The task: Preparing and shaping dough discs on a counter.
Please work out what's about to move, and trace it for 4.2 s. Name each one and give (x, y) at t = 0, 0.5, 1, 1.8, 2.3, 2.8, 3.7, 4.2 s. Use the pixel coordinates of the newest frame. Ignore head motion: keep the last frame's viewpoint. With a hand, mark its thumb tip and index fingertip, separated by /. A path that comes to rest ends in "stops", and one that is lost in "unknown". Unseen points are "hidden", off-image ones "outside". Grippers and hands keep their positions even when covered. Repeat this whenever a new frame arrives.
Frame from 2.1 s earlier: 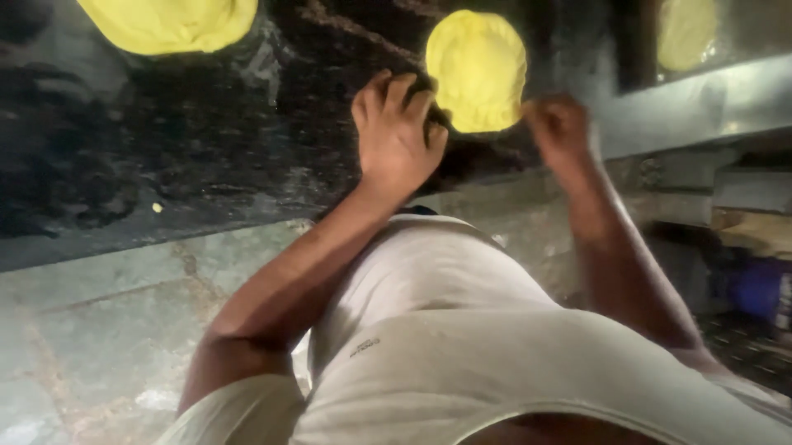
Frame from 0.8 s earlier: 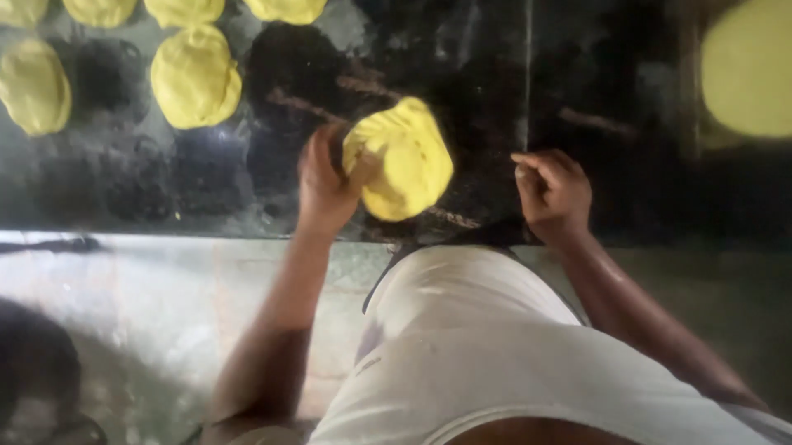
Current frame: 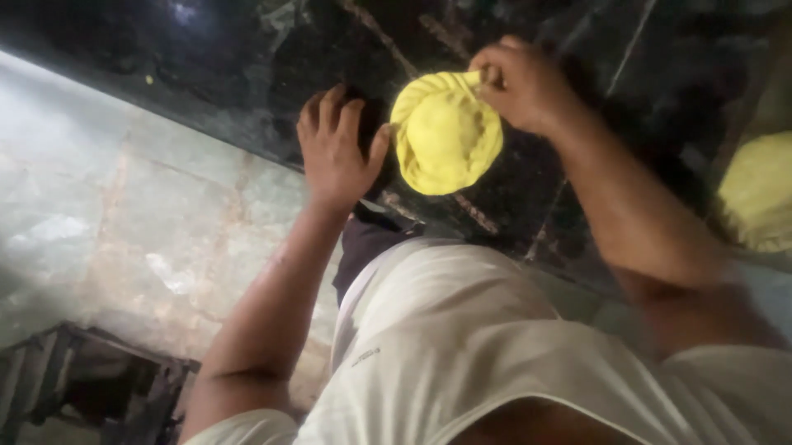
yellow dough disc: (445, 132) (441, 128) (429, 123) (423, 121) (424, 115) (429, 118) (457, 157) (450, 183)
left hand: (384, 127)/(356, 97) (365, 134)/(349, 98) (352, 133)/(335, 95) (349, 140)/(329, 99) (352, 140)/(341, 100) (415, 97)/(403, 46) (491, 148)/(497, 101) (456, 185)/(485, 136)
right hand: (481, 85)/(479, 65) (483, 93)/(483, 71) (479, 111)/(480, 91) (466, 124)/(471, 111) (469, 127)/(480, 110) (471, 142)/(484, 127) (503, 211)/(503, 191) (588, 193)/(582, 170)

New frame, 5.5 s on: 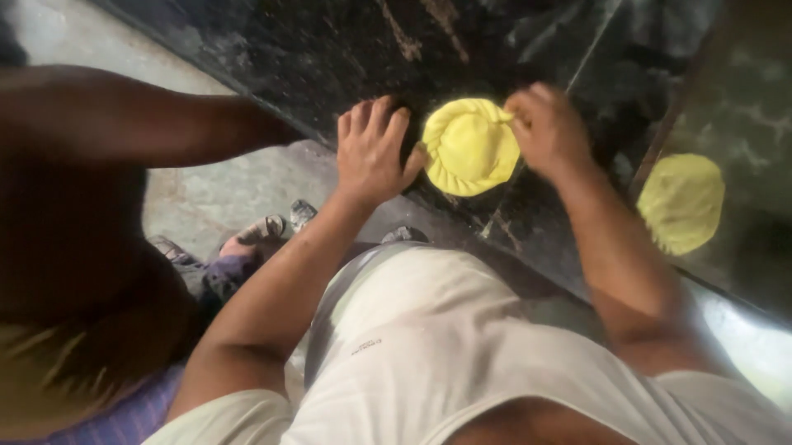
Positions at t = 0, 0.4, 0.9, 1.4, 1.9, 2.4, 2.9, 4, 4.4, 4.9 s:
yellow dough disc: (470, 147) (468, 147) (459, 143) (461, 144) (461, 142) (455, 136) (450, 137) (462, 142) stops
left hand: (421, 150)/(405, 110) (417, 149)/(402, 109) (410, 145)/(393, 107) (412, 149)/(397, 110) (414, 153)/(401, 116) (408, 150)/(398, 116) (397, 146)/(392, 117) (414, 138)/(407, 118) stops
right hand: (508, 121)/(511, 111) (509, 132)/(511, 115) (501, 139)/(508, 121) (505, 154)/(512, 139) (495, 166)/(502, 158) (485, 163)/(494, 159) (476, 172)/(485, 166) (480, 185)/(488, 182) (473, 214)/(469, 204) (481, 200)/(479, 181)

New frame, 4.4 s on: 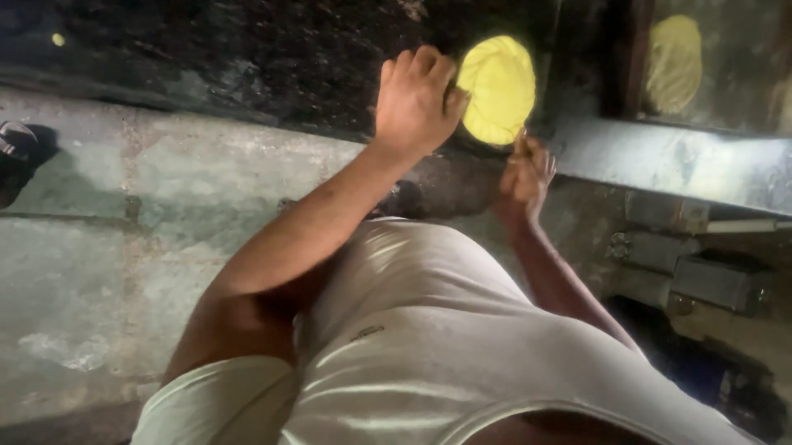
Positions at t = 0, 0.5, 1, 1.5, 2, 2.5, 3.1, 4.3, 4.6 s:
yellow dough disc: (495, 90) (494, 88) (498, 83) (501, 109) (512, 109) (525, 52) (500, 76) (518, 73) (516, 67)
left hand: (460, 93)/(453, 74) (459, 93)/(451, 75) (461, 86)/(452, 71) (454, 86)/(453, 68) (459, 86)/(459, 72) (459, 90)/(456, 63) (452, 96)/(446, 58) (474, 82)/(458, 23) (473, 82)/(441, 20)
right hand: (517, 160)/(513, 150) (526, 143)/(520, 124) (523, 130)/(523, 122) (488, 68)/(507, 16) (522, 113)/(526, 88) (522, 101)/(547, 34) (455, 19)/outside (483, 55)/outside (470, 6)/outside

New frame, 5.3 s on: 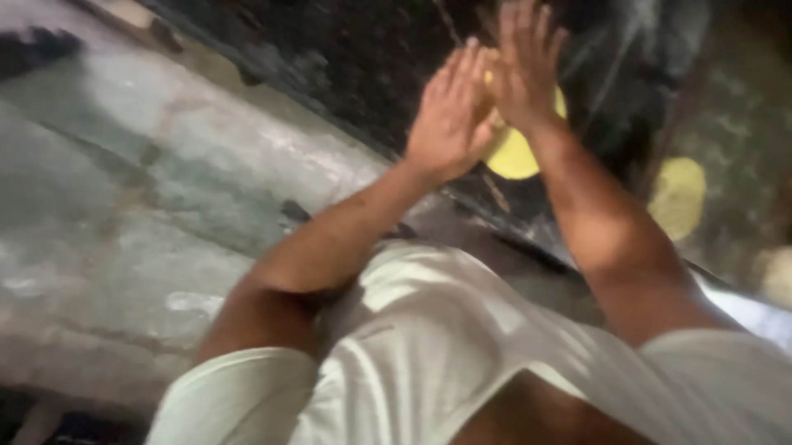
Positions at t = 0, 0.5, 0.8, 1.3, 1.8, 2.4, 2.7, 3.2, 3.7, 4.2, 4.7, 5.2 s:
yellow dough disc: (520, 119) (501, 112) (510, 122) (520, 125) (624, 127) (545, 143) (554, 147) (575, 137) (619, 159) (618, 171) (612, 159) (618, 162)
left hand: (493, 122)/(480, 53) (491, 137)/(489, 93) (489, 117)/(488, 81) (490, 115)/(485, 80) (487, 99)/(485, 64) (498, 105)/(496, 65) (513, 116)/(513, 71) (566, 139)/(566, 82) (622, 137)/(604, 87) (634, 132)/(643, 81) (628, 146)/(636, 97) (606, 169)/(608, 121)
right hand: (497, 55)/(509, 7) (536, 49)/(537, 17) (521, 106)/(537, 72) (524, 110)/(532, 94) (631, 126)/(671, 69) (540, 67)/(556, 40) (573, 66)/(560, 44) (539, 130)/(568, 81) (688, 217)/(637, 191) (642, 247)/(625, 231) (635, 244)/(628, 227) (635, 248)/(633, 230)

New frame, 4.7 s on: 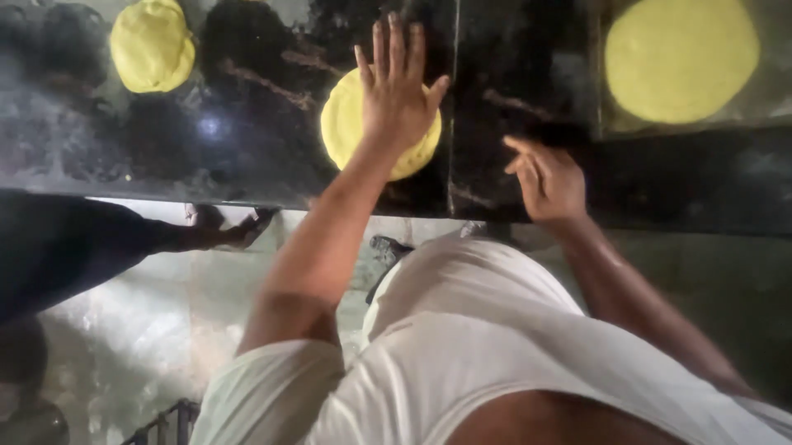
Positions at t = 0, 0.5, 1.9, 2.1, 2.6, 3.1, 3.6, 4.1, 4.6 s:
yellow dough disc: (381, 122) (396, 116) (411, 119) (409, 115) (414, 119) (412, 111) (402, 120) (383, 136) (343, 148)
left hand: (441, 68)/(414, 16) (436, 107)/(408, 61) (471, 98)/(439, 42) (460, 104)/(432, 54) (473, 72)/(439, 28) (435, 113)/(392, 71) (428, 69)/(385, 28) (478, 79)/(444, 21) (346, 111)/(325, 63)
right hand: (519, 161)/(510, 142) (529, 161)/(517, 143) (536, 168)/(525, 149) (542, 169)/(530, 149) (541, 169)/(527, 153) (539, 164)/(526, 145) (536, 161)/(523, 146) (553, 135)/(544, 127) (407, 91)/(414, 67)

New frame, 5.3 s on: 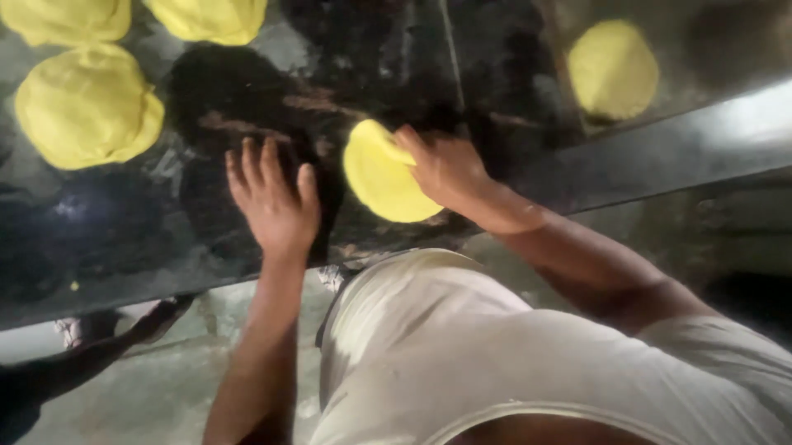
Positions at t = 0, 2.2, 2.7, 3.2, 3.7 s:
left hand: (306, 169)/(268, 141) (321, 174)/(294, 156) (328, 174)/(299, 157) (341, 161)/(306, 145) (331, 193)/(293, 179)

